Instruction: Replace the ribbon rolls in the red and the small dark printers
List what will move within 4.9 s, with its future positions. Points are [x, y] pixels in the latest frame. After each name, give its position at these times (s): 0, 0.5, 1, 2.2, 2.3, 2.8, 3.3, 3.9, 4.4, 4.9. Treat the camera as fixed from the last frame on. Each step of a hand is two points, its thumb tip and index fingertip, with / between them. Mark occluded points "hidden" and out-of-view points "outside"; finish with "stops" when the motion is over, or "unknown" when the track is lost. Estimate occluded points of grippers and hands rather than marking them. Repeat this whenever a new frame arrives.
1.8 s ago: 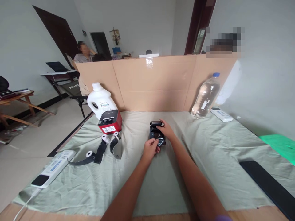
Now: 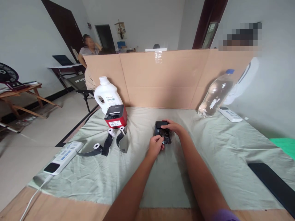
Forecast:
small dark printer: [162, 131] [162, 131] [162, 132] [214, 125] stops
left hand: [165, 137]/[160, 143] [164, 137]/[161, 144] [157, 133]/[156, 128] [215, 126]/[211, 120] unknown
right hand: [161, 127]/[161, 121] [160, 128]/[161, 122] [162, 124]/[163, 123] [226, 118]/[217, 121] [226, 119]/[217, 122] [198, 119]/[198, 115] [176, 139]/[176, 132] [178, 154]/[179, 144] [181, 164]/[180, 151] [182, 164]/[181, 151]

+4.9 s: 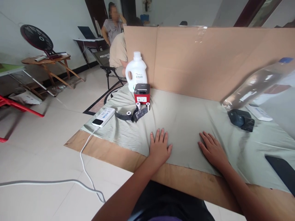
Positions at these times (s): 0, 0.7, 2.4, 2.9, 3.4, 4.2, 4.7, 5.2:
red printer with black lid: [142, 93] [142, 93] [187, 113] stops
black ribbon roll with white core: [148, 106] [148, 106] [153, 110] [149, 108] [150, 107] [146, 106] stops
left hand: [171, 145]/[167, 133] [134, 91]/[135, 91] [156, 110]/[154, 109] [149, 104]/[147, 105] [154, 105]/[148, 104] [180, 112]/[178, 102] [178, 111]/[175, 104] [177, 110]/[177, 106]
right hand: [200, 143]/[200, 134] [157, 103]/[158, 96] [187, 121]/[199, 110] [187, 122]/[199, 110] [187, 122]/[199, 111] [187, 122]/[199, 110] [188, 121]/[198, 111] [197, 103]/[191, 105]

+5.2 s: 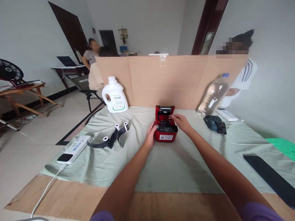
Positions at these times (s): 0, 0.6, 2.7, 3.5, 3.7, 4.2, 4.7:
black ribbon roll with white core: [117, 127] [117, 127] [156, 112] [166, 123] [166, 122] hidden hidden
black ribbon roll with white core: [165, 122] [164, 120] [131, 125] stops
right hand: [172, 116]/[168, 117] [167, 125]/[165, 124] [160, 114]/[159, 114] [166, 123]/[165, 122] [172, 110]/[173, 111] [174, 118]/[175, 110] [174, 123]/[173, 116]

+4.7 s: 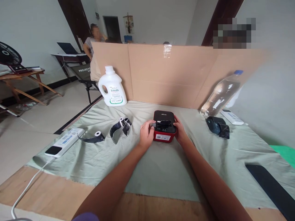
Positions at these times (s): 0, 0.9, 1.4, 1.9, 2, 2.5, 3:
small dark printer: [217, 126] [217, 126] [217, 126] [217, 126] [217, 126] [217, 125] [174, 127]
red printer with black lid: [164, 126] [154, 118] [116, 107] stops
left hand: [152, 127]/[155, 122] [144, 113]/[147, 106] [108, 100]/[110, 98] unknown
right hand: [173, 123]/[173, 115] [155, 128]/[160, 111] unknown

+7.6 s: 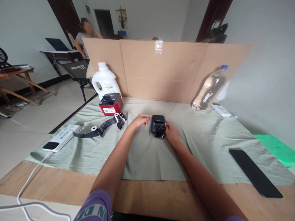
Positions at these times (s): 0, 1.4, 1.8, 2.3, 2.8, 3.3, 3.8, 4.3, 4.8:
black ribbon roll with white core: hidden hidden hidden [159, 120] [159, 120] [160, 117] [112, 143] [92, 136] [112, 132]
left hand: [150, 119]/[153, 118] [153, 123]/[153, 116] [154, 119]/[153, 113] [156, 120]/[155, 116] [156, 120]/[156, 116] [157, 118]/[158, 116] [109, 140]/[110, 141] [93, 130]/[90, 133] [116, 129]/[111, 131]

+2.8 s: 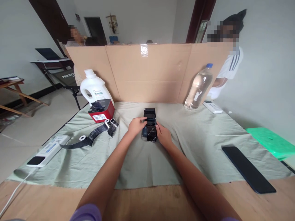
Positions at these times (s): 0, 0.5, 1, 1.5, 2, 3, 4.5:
black ribbon roll with white core: [107, 123] [107, 123] [107, 123] [107, 123] [107, 123] [103, 113] [148, 124]
black ribbon roll with white core: [150, 122] [150, 120] [98, 152] [78, 147] [101, 140] stops
left hand: [147, 123]/[148, 119] [148, 121]/[149, 118] [94, 150]/[97, 150] [79, 140]/[76, 143] [106, 136]/[101, 139] [107, 115]/[105, 109] [151, 133]/[150, 128]
right hand: [157, 125]/[156, 122] [157, 125]/[156, 122] [158, 125]/[156, 122] [157, 125]/[156, 122] [157, 125]/[156, 122] [158, 124]/[157, 121] [151, 120]/[150, 119]

